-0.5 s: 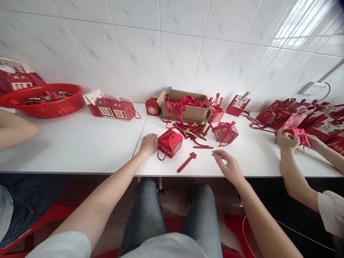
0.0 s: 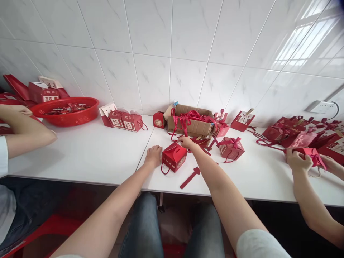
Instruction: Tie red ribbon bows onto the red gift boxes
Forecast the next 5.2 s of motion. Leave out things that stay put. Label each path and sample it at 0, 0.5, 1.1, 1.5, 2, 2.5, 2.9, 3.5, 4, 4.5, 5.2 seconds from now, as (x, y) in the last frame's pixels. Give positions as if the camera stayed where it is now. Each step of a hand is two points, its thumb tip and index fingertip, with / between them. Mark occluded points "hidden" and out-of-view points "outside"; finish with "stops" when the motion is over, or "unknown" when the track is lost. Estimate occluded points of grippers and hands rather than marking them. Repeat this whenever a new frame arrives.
red gift box with cord handle: (174, 157) (174, 157) (174, 157) (174, 157) (179, 156) (180, 160) (181, 162) (181, 163) (181, 163) (183, 164) (180, 166)
long red satin ribbon: hidden (185, 129) (239, 108) (218, 167) (199, 183) (198, 186) (199, 186) (193, 181) (190, 179) (189, 170) (188, 171)
left hand: (162, 155)/(163, 150) (162, 154)/(163, 150) (163, 154)/(164, 150) (163, 148)/(163, 149) (178, 156)/(177, 151) (180, 160)/(179, 154) (180, 162)/(179, 157) (180, 165)/(180, 159) (180, 164)/(180, 159) (175, 158)/(179, 152) (171, 156)/(172, 149)

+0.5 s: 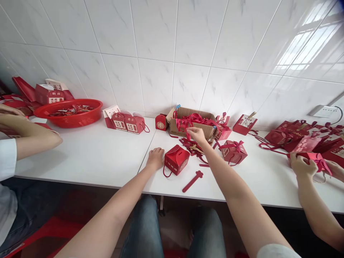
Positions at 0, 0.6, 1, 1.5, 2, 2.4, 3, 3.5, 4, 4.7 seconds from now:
red gift box with cord handle: (176, 160) (176, 160) (176, 160) (181, 159) (183, 163) (183, 165) (183, 166) (183, 166) (185, 168) (182, 169)
long red satin ribbon: (187, 132) (243, 112) (222, 171) (202, 187) (202, 190) (202, 190) (195, 185) (193, 182) (191, 173) (191, 174)
left hand: (164, 157)/(165, 152) (165, 157)/(166, 153) (165, 151)/(166, 151) (181, 159)/(180, 154) (182, 163)/(181, 157) (182, 166)/(182, 160) (183, 168)/(183, 162) (183, 167)/(183, 162) (178, 161)/(181, 155) (173, 159)/(175, 152)
right hand: (188, 130)/(186, 130) (259, 100)/(266, 94) (234, 144)/(231, 148) (191, 162)/(195, 169) (189, 173)/(198, 181) (190, 172)/(191, 179) (187, 163)/(190, 165) (187, 157)/(193, 164) (192, 149)/(191, 148) (181, 157)/(180, 156)

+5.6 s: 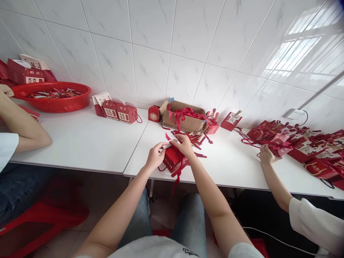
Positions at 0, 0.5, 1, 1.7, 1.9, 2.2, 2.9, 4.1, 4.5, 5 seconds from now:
red gift box with cord handle: (174, 159) (173, 159) (176, 156) (172, 152) stops
long red satin ribbon: (180, 161) (176, 155) (183, 138) (187, 141) (187, 137) (186, 139) (182, 141) (179, 126) (180, 126) (179, 123)
left hand: (164, 149)/(169, 145) (168, 143)/(171, 142) (181, 164)/(175, 143) (160, 148)/(172, 139) (159, 153)/(160, 143) (156, 160)/(156, 161) (157, 126)/(159, 120) (180, 102)/(176, 102) (183, 102)/(178, 102) (186, 103)/(182, 102)
right hand: (171, 141)/(173, 138) (175, 137)/(176, 141) (194, 121)/(195, 125) (205, 127)/(207, 133) (205, 125)/(205, 131) (206, 124)/(207, 125) (204, 117)/(208, 120) (191, 106)/(191, 109) (191, 105)/(191, 108) (186, 104)/(186, 107)

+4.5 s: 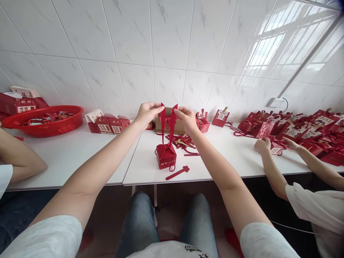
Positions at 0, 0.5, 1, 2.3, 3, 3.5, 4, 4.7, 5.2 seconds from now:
long red satin ribbon: (168, 129) (167, 126) (167, 126) (169, 128) (168, 128) (167, 133) (168, 143) (169, 148) (168, 150)
left hand: (166, 107)/(163, 108) (169, 108)/(166, 108) (170, 110)/(167, 108) (169, 118)/(168, 119) (165, 123)/(165, 125) (171, 119)/(171, 120) (144, 130)/(145, 134) (169, 154)/(167, 146) (168, 155)/(167, 147)
right hand: (174, 110)/(175, 112) (170, 109)/(171, 112) (166, 114)/(167, 116) (169, 116)/(170, 121) (171, 124)/(172, 129) (173, 126)/(166, 127) (193, 145)/(192, 147) (170, 155)/(168, 144) (171, 154)/(168, 147)

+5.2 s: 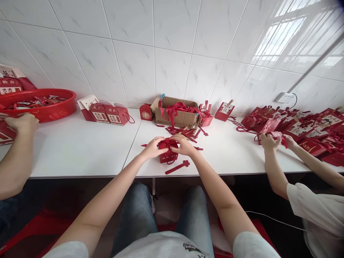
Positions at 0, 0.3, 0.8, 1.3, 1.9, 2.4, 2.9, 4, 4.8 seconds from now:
left hand: (168, 148)/(167, 139) (166, 145)/(165, 142) (163, 144)/(163, 146) (162, 144)/(161, 146) (163, 144)/(162, 146) (163, 144)/(162, 146) (166, 139)/(170, 137) (169, 140)/(170, 139) (169, 133)/(169, 137)
right hand: (171, 148)/(168, 140) (173, 145)/(170, 145) (174, 146)/(173, 147) (176, 145)/(175, 147) (176, 146)/(182, 152) (177, 147)/(176, 149) (172, 140)/(171, 144) (170, 143)/(169, 143) (169, 142)/(171, 143)

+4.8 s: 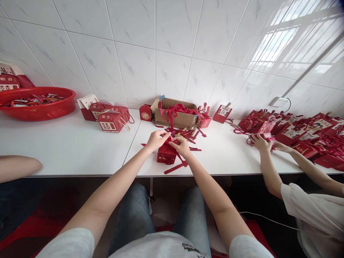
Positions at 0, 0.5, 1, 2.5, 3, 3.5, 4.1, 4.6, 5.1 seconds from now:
left hand: (169, 134)/(169, 138) (166, 145)/(164, 145) (170, 137)/(174, 134) (169, 141)/(169, 141) (170, 143)/(171, 135) (169, 142)/(169, 131) (169, 144)/(170, 145) stops
right hand: (168, 142)/(170, 143) (169, 142)/(173, 143) (169, 144)/(171, 147) (171, 143)/(169, 143) (172, 141)/(172, 144) (172, 141)/(171, 145) (171, 145)/(169, 145) (177, 142)/(174, 135) (180, 145)/(177, 143)

